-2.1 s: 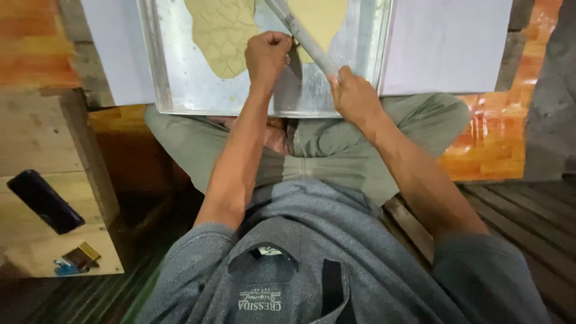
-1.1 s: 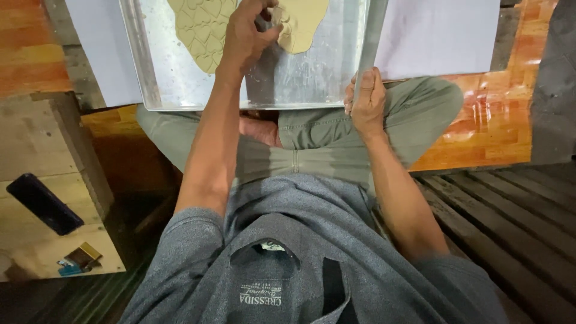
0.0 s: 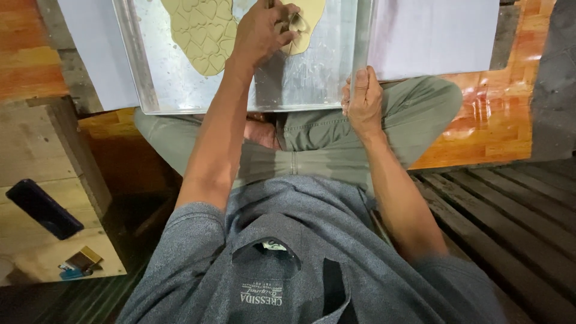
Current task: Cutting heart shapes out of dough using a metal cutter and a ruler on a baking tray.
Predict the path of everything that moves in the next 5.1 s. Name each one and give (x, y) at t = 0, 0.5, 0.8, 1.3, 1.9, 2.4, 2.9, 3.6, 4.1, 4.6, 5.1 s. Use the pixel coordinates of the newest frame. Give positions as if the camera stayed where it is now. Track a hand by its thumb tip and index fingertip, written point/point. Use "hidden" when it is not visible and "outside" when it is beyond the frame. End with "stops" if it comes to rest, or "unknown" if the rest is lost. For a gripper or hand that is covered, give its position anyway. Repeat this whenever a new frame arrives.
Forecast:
heart-shaped metal cutter: (296, 22) (297, 26) (292, 29) (292, 27) (291, 34) (289, 37) (294, 23) (271, 5) (271, 11) (272, 9) (276, 11)
long grey metal ruler: (363, 34) (322, 27) (302, 22) (301, 22) (299, 26) (298, 26) (356, 21) (361, 25) (358, 23) (345, 22) (317, 21)
left hand: (294, 37)/(297, 11) (261, 21)/(257, 5) (279, 30)/(278, 35) (283, 25)/(282, 30) (284, 32)/(283, 36) (279, 36)/(278, 34) (287, 34)/(296, 12) (263, 15)/outside (275, 23)/outside (273, 22)/outside (253, 14)/(251, 7)
right hand: (362, 71)/(351, 83) (336, 66)/(345, 77) (321, 62)/(335, 68) (320, 61)/(334, 67) (320, 62)/(333, 66) (320, 65)/(334, 72) (353, 62)/(347, 73) (357, 61)/(350, 72) (354, 60)/(349, 75) (345, 61)/(343, 73) (329, 62)/(336, 66)

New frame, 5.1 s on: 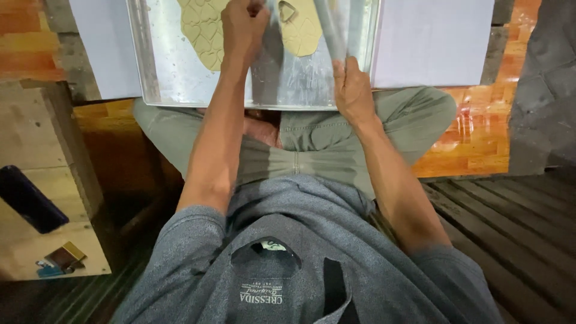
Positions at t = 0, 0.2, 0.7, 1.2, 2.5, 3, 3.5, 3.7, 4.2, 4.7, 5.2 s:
heart-shaped metal cutter: (287, 12) (287, 12) (286, 13) (285, 14) (288, 18) (290, 16) (287, 22) (289, 20) (296, 12) (306, 8) (308, 13)
long grey metal ruler: (328, 24) (312, 27) (311, 27) (304, 30) (302, 41) (305, 37) (305, 30) (356, 29) (369, 37) (366, 36) (364, 36)
left hand: (265, 12)/(263, 6) (278, 22)/(280, 22) (279, 23)/(279, 19) (279, 18)/(280, 20) outside outside (285, 34)/(276, 1) (282, 32)/(287, 4) (294, 27)/(296, 3) (300, 24)/outside (297, 21)/outside
right hand: (337, 65)/(343, 70) (326, 65)/(338, 77) (324, 65)/(335, 77) (321, 67)/(332, 78) (322, 76)/(335, 80) (323, 75)/(335, 81) (328, 73)/(337, 82) (357, 70)/(350, 80) (365, 75)/(357, 87) stops

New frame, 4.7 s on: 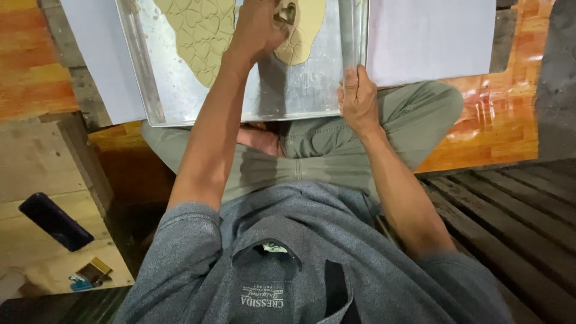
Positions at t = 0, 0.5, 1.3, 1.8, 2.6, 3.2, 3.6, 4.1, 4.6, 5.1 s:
heart-shaped metal cutter: (286, 14) (289, 19) (291, 21) (292, 23) (287, 25) (290, 25) (291, 27) (288, 27) (283, 21) (301, 29)
long grey metal ruler: (348, 34) (345, 36) (342, 36) (320, 34) (307, 38) (307, 35) (298, 39) (362, 34) (370, 40) (367, 41)
left hand: (283, 31)/(283, 6) (280, 28)/(298, 3) (285, 35)/(292, 7) (265, 31)/(261, 14) (274, 24)/(276, 29) (277, 30)/(278, 28) (277, 31)/(280, 34) (283, 38)/(284, 19) (288, 36)/(293, 10) (292, 39)/(309, 17)
right hand: (349, 71)/(345, 83) (347, 72)/(345, 84) (344, 73)/(345, 86) (331, 71)/(340, 83) (322, 73)/(335, 81) (325, 71)/(335, 83) (321, 76)/(334, 83) (356, 75)/(352, 87) (366, 76)/(355, 89) (365, 76)/(354, 88)

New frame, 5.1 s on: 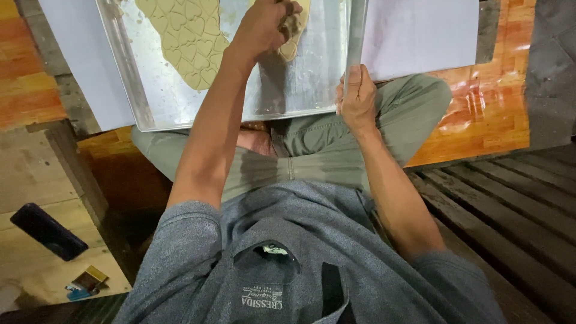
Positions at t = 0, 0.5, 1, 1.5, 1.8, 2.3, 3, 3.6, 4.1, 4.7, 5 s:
heart-shaped metal cutter: (290, 22) (291, 23) (297, 24) (293, 24) (294, 24) (295, 26) (297, 24) (297, 29) (298, 30) (297, 29) (235, 11)
long grey metal ruler: (356, 32) (355, 32) (351, 30) (344, 29) (341, 28) (308, 25) (307, 25) (350, 29) (321, 29) (338, 28) (360, 28)
left hand: (281, 33)/(297, 9) (279, 36)/(301, 13) (271, 15)/(267, 13) (276, 26)/(279, 23) (272, 30)/(278, 23) (286, 19)/(283, 25) (281, 22)/(276, 25) (299, 43)/(291, 19) (300, 43)/(289, 23) (301, 38)/(291, 24) (249, 12)/(236, 2)
right hand: (355, 68)/(345, 81) (352, 68)/(344, 81) (349, 69)/(343, 81) (345, 65)/(338, 80) (341, 65)/(337, 81) (318, 62)/(327, 74) (316, 65)/(329, 75) (350, 68)/(343, 81) (329, 66)/(336, 84) (338, 68)/(339, 76) (353, 64)/(344, 76)

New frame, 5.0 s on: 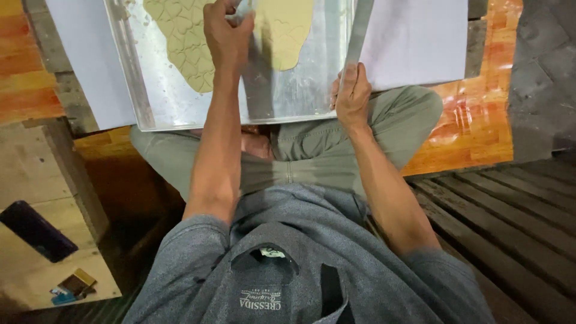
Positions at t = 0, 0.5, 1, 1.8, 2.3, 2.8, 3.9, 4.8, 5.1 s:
heart-shaped metal cutter: (239, 13) (260, 13) (248, 15) (261, 17) (263, 19) (262, 20) (260, 17) (266, 20) (270, 17)
long grey metal ruler: (358, 32) (345, 34) (346, 35) (346, 38) (346, 38) (342, 39) (338, 39) (286, 31) (285, 26)
left hand: (252, 15)/(240, 4) (267, 24)/outside (255, 25)/(253, 13) (260, 28)/(262, 16) (260, 26)/(259, 17) (256, 28)/(256, 19) (255, 24)/(251, 21) (255, 17)/(257, 21) (256, 16)/(258, 22)
right hand: (351, 66)/(342, 78) (340, 69)/(338, 82) (342, 69)/(339, 82) (345, 69)/(335, 84) (343, 69)/(340, 81) (341, 71)/(339, 82) (338, 72)/(334, 83) (308, 75)/(321, 84) (308, 75)/(321, 82)

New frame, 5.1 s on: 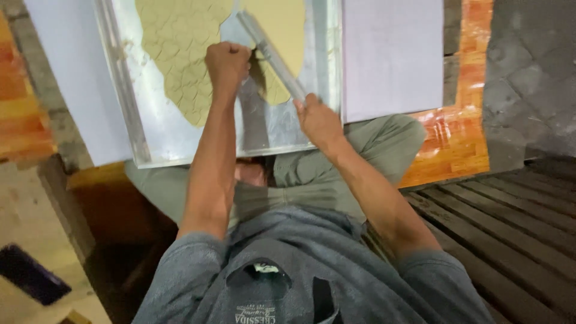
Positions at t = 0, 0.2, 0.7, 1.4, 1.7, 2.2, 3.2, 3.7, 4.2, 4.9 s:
heart-shaped metal cutter: (258, 52) (257, 57) (257, 58) (261, 70) (261, 58) (258, 63) (274, 57) (282, 57) (278, 53) (277, 59)
long grey metal ruler: (273, 59) (270, 62) (273, 70) (274, 77) (352, 60) (357, 77) (357, 77) (345, 78) stops
left hand: (246, 52)/(248, 57) (241, 54)/(244, 62) (245, 61)/(248, 61) (244, 69)/(247, 75) (247, 66)/(243, 49) (256, 72)/(265, 55) (272, 70)/(274, 48) (254, 63)/(255, 46) (268, 61)/(282, 40) (270, 67)/(278, 48)
right hand: (297, 103)/(310, 108) (296, 105)/(309, 111) (299, 107)/(310, 114) (301, 111)/(310, 114) (338, 118)/(336, 123) (351, 119)/(339, 129) (351, 114)/(340, 125) (344, 113)/(337, 125) stops

